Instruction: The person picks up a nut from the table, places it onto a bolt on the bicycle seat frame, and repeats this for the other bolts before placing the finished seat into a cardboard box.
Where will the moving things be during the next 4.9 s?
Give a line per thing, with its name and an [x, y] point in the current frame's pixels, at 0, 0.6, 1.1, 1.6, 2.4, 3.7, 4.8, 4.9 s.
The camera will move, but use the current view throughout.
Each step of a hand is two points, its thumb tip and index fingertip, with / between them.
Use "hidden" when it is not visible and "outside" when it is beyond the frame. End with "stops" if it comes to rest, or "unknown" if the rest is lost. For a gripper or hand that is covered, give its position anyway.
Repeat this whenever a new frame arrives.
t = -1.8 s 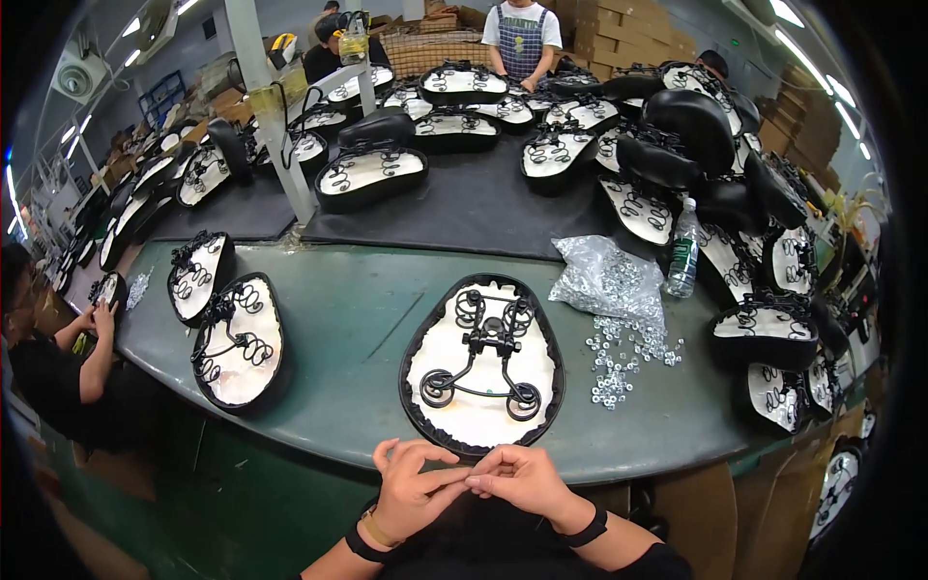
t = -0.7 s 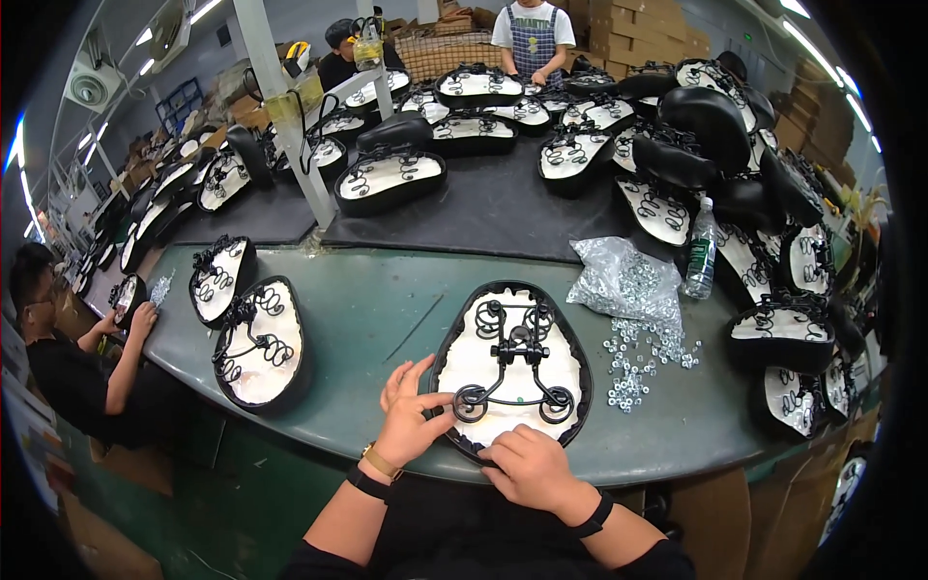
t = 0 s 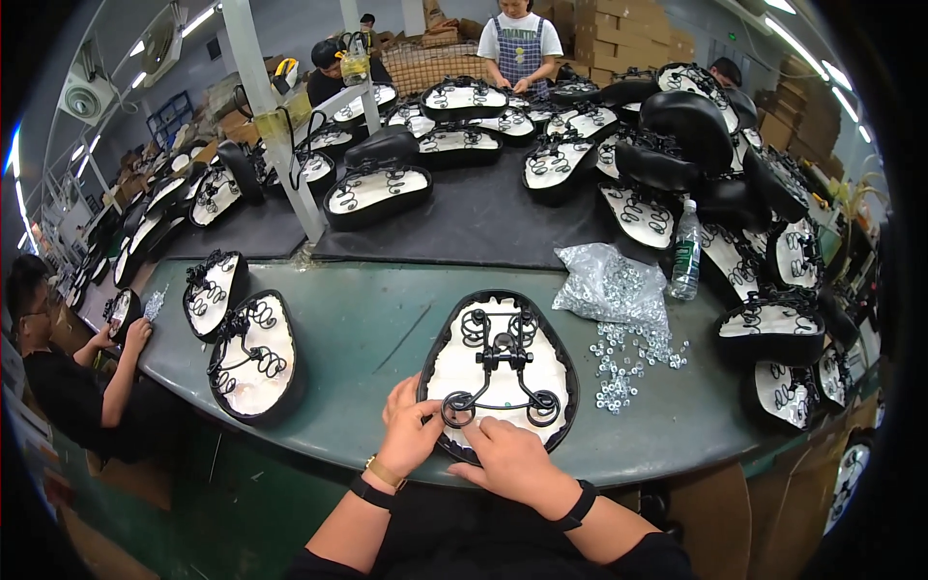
black bicycle saddle with white underside and springs: [499, 377] [502, 373] [499, 376] [498, 374] [500, 374] [464, 470] [486, 390] [487, 390]
left hand: [446, 418]/[447, 405] [463, 450]/[446, 418] [490, 467]/[454, 422] [491, 468]/[455, 412] [470, 457]/[450, 411] [429, 348]/[440, 345] [497, 495]/[504, 480] [497, 494]/[503, 480]
right hand: [454, 469]/[463, 421] [458, 466]/[466, 421] [464, 465]/[476, 433] [456, 464]/[471, 436] [471, 463]/[473, 448] [526, 468]/[524, 434] [587, 435]/[590, 430] [586, 441]/[589, 439]

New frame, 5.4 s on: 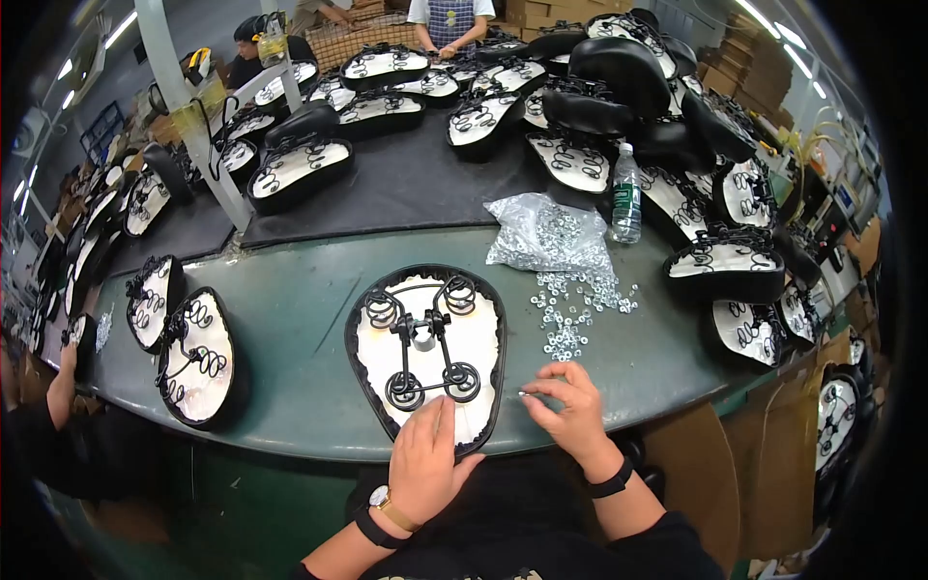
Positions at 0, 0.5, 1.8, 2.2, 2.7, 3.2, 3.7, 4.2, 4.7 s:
black bicycle saddle with white underside and springs: [426, 357] [430, 356] [414, 333] [414, 335] [414, 332] [415, 334] [428, 345] [447, 358] [446, 358]
small silver nut: [522, 393] [478, 388] hidden hidden hidden hidden hidden hidden hidden
small silver nut: hidden hidden hidden hidden hidden hidden hidden [557, 365] [452, 451]
left hand: [477, 456]/[452, 398] [492, 451]/[469, 385] [436, 419]/[425, 371] [434, 421]/[418, 374] [434, 416]/[420, 368] [436, 414]/[416, 366] [447, 451]/[436, 442] [488, 468]/[489, 450] [447, 464]/[444, 458]
right hand: [528, 403]/[529, 393] [480, 393]/[480, 383] [432, 419]/[437, 379] [433, 420]/[436, 377] [429, 418]/[435, 379] [437, 429]/[433, 396] [553, 384]/[553, 351] [555, 375]/[557, 365] [455, 442]/[454, 457]

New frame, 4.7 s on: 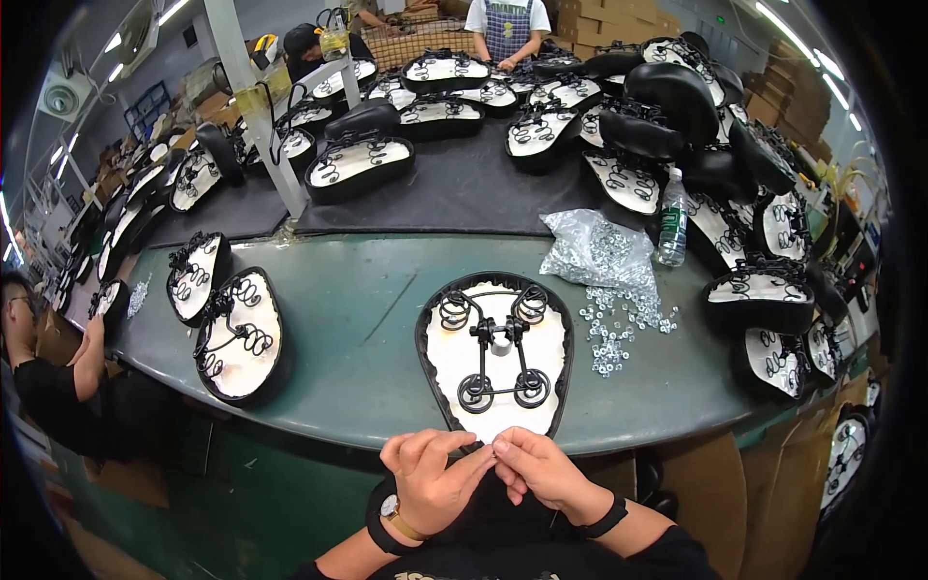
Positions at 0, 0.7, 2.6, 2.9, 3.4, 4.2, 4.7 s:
black bicycle saddle with white underside and springs: [496, 360] [493, 360] [508, 341] [508, 341] [510, 340] [507, 352] [505, 352]
small silver nut: [492, 449] [459, 402] hidden hidden hidden hidden hidden
left hand: [485, 462]/[485, 454] [451, 412]/[448, 405] [476, 386]/[481, 378] [482, 380]/[484, 376] [489, 377]/[493, 372] [471, 402]/[469, 395] [488, 445]/[470, 402]
right hand: [496, 441]/[492, 456] [489, 424]/[481, 412] [493, 408]/[499, 395] [491, 410]/[482, 384] [496, 412]/[486, 378] [483, 428]/[488, 405] [490, 423]/[487, 406]

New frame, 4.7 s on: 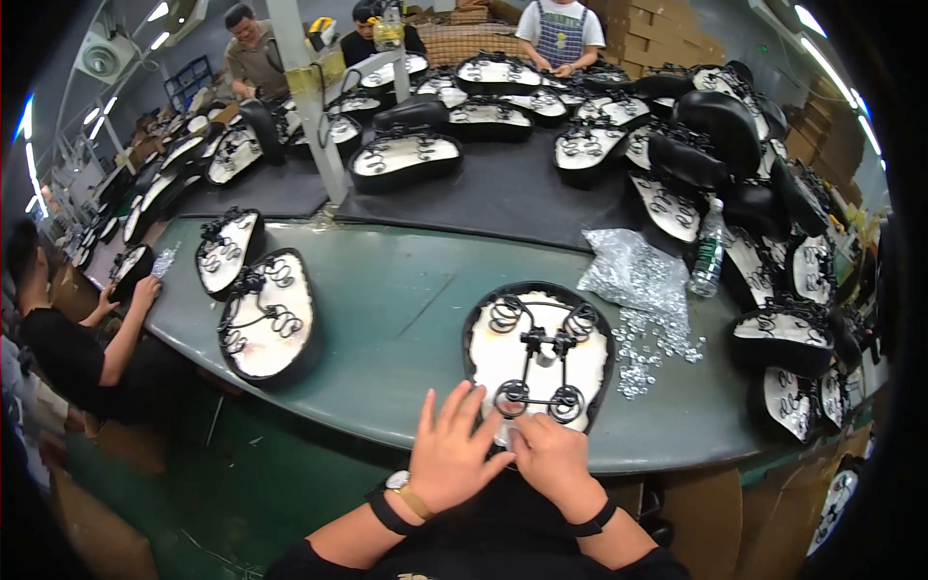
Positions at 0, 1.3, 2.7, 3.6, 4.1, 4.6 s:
black bicycle saddle with white underside and springs: [538, 364] [533, 363] [539, 358] [736, 554] hidden hidden
black bicycle saddle with white underside and springs: [270, 316] [270, 316] [296, 350] [495, 386] stops
left hand: [508, 455]/[498, 410] [529, 458]/[504, 398] [365, 398]/[351, 389] [496, 491]/[499, 474] [497, 491]/[501, 475] [513, 490]/[513, 475]
right hand: [513, 433]/[512, 416] [512, 436]/[512, 424] [575, 418]/[574, 401] [723, 559]/[716, 551] [721, 528]/[717, 529] [630, 416]/[635, 392]

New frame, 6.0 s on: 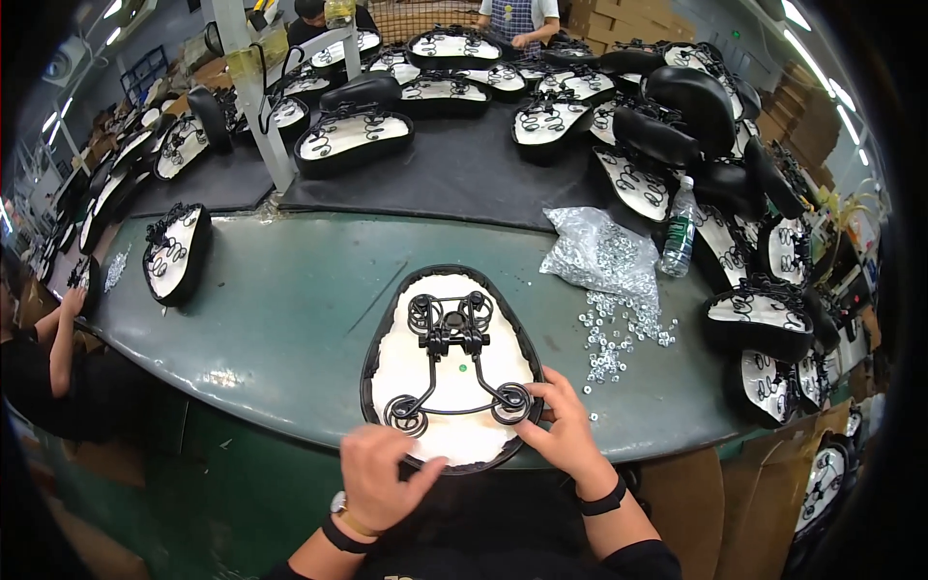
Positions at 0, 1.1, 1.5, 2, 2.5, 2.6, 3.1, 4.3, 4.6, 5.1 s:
black bicycle saddle with white underside and springs: [451, 370] [452, 370] [454, 370] [452, 368] [453, 369] [453, 367] [456, 367] [448, 364] [447, 354] [427, 351]
small silver nut: hidden hidden hidden hidden hidden hidden hidden [584, 420] [579, 421] [473, 404]
left hand: [442, 459]/[417, 433] [407, 432]/[408, 404] [420, 425]/[412, 402] [406, 420]/[402, 392] [411, 416]/[401, 389] [412, 414]/[402, 389] [414, 425]/[366, 355] [479, 466]/[480, 454] [469, 455]/[471, 447] [438, 453]/[433, 420]
right hand: [518, 420]/[526, 379] [509, 420]/[516, 395] [511, 421]/[522, 399] [513, 420]/[520, 398] [512, 420]/[518, 398] [512, 420]/[519, 397] [528, 415]/[544, 340] [587, 425]/[589, 420] [583, 424]/[584, 420] [482, 411]/[481, 403]

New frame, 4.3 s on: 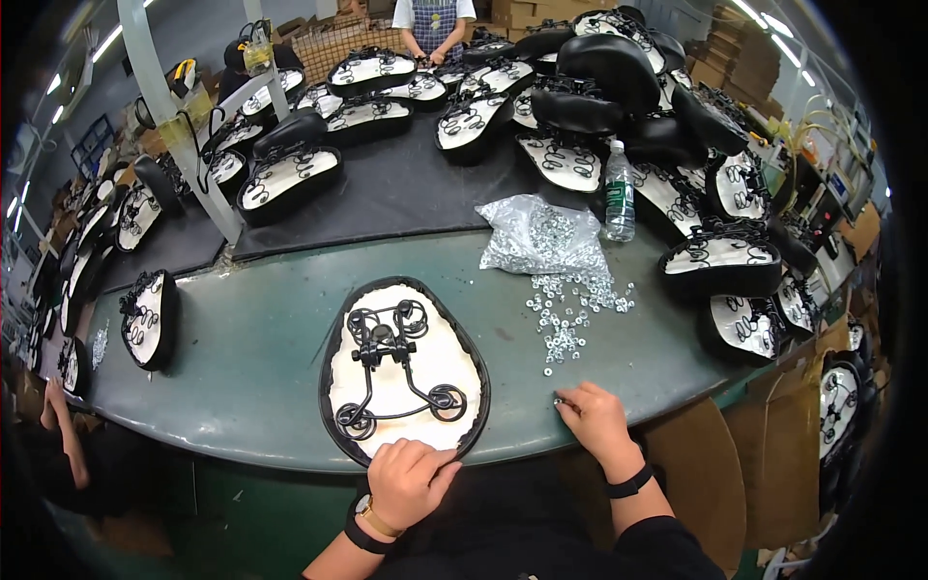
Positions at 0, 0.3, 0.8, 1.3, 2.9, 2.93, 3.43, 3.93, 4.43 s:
black bicycle saddle with white underside and springs: [403, 374] [399, 365] [381, 366] [385, 366] [370, 354] [370, 354] [366, 353] [362, 349] [427, 364]
small silver nut: [557, 402] [550, 404] [435, 408] [435, 403] hidden hidden hidden hidden hidden
small silver nut: hidden hidden hidden hidden hidden hidden hidden [543, 364] [545, 406]
left hand: [455, 466]/[451, 454] [442, 457]/[440, 448] [412, 460]/[397, 429] [437, 453]/[418, 410] [409, 434]/[384, 398] [408, 433]/[383, 399] [404, 436]/[377, 398] [319, 439]/[316, 419] [481, 455]/[478, 443]
right hand: [561, 406]/[561, 401] [555, 406]/[555, 402] [445, 412]/[442, 405] [443, 407]/[435, 399] [406, 434]/[400, 400] [407, 433]/[398, 399] [406, 435]/[396, 404] [539, 398]/[535, 374] [548, 407]/[549, 404]

